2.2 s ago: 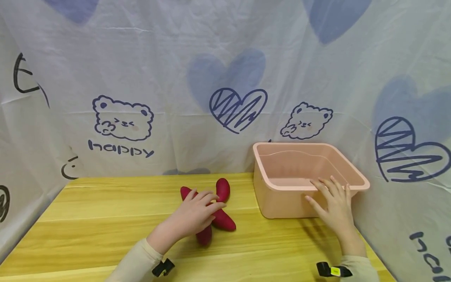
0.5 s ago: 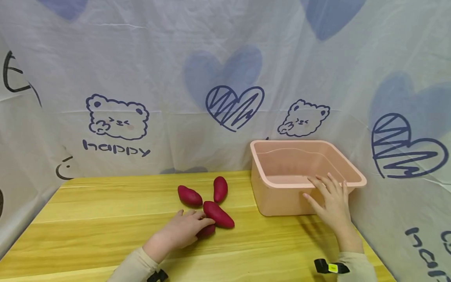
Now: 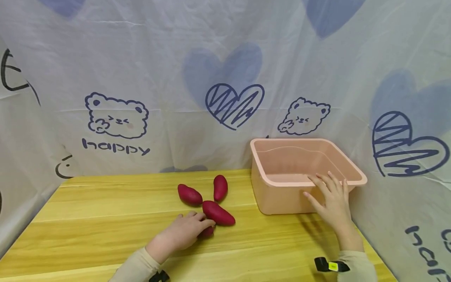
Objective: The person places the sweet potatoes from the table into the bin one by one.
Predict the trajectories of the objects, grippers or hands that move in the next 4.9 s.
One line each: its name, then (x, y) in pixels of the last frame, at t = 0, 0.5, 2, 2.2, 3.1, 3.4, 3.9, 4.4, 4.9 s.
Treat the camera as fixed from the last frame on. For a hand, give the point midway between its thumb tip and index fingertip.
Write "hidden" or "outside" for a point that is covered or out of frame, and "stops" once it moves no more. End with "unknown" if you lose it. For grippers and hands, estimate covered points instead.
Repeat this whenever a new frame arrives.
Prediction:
purple-red sweet potato: (204, 229) (204, 225) (205, 210) (207, 208) (221, 191) (231, 183) (244, 171) (258, 162) (270, 159)
left hand: (209, 223) (210, 219) (211, 206) (212, 204) (226, 190) (233, 182) (247, 169) (260, 161) (271, 159)

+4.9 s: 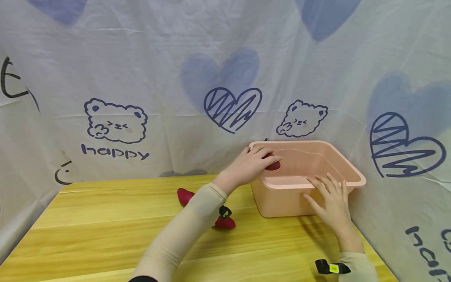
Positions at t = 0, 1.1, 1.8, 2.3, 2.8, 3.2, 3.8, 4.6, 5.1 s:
purple-red sweet potato: (269, 161) (283, 164) (284, 165) (283, 174) (282, 183) stops
left hand: (270, 161) (283, 163) (283, 163) (282, 163) (281, 164) (279, 162) (278, 167) (269, 180) (258, 189)

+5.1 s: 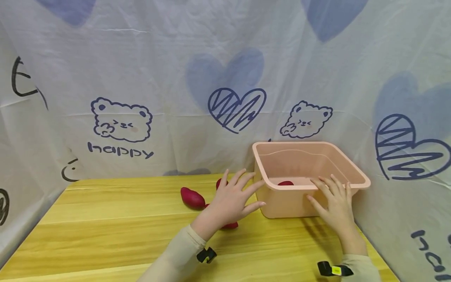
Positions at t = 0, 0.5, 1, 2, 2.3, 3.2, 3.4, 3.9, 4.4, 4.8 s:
long purple-red sweet potato: (223, 219) (223, 219) (223, 219) (223, 219) (223, 219) (222, 216) (222, 216) (222, 213) (225, 209) (227, 204)
left hand: (261, 189) (254, 201) (248, 210) (236, 218) (234, 220) (229, 215) (229, 215) (229, 213) (231, 209) (233, 205)

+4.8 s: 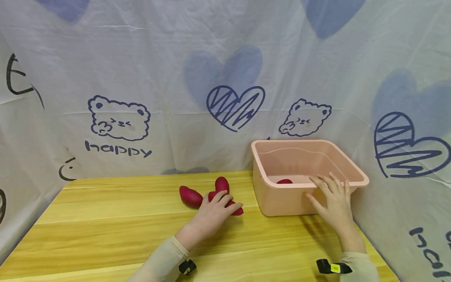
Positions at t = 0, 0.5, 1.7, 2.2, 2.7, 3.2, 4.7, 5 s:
long purple-red sweet potato: (225, 203) (227, 198) (238, 181) (245, 174) (255, 168) (260, 163) (280, 158) (282, 158)
left hand: (232, 204) (233, 199) (246, 183) (251, 177) (259, 171) (266, 166) (288, 166) (289, 166)

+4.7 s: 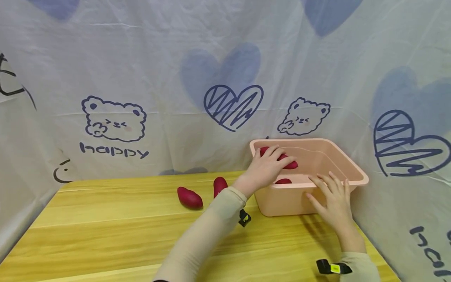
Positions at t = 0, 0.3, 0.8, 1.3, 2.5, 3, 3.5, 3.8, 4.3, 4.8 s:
long purple-red sweet potato: (279, 158) (281, 157) (280, 159) (281, 168) (286, 181) stops
left hand: (287, 166) (289, 166) (289, 167) (286, 165) (283, 165) (280, 165) (274, 167) (269, 169) (259, 172) (250, 180)

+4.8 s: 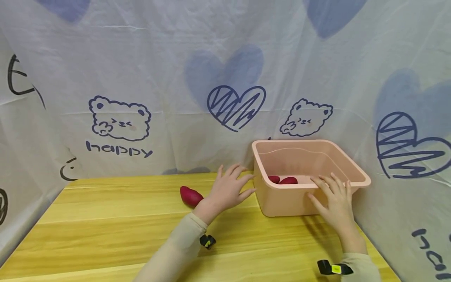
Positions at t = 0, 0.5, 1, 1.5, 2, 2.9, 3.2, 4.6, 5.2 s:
left hand: (251, 180) (238, 188) (224, 192) (215, 192) (209, 193) (204, 196) (204, 197) (203, 197) (206, 192)

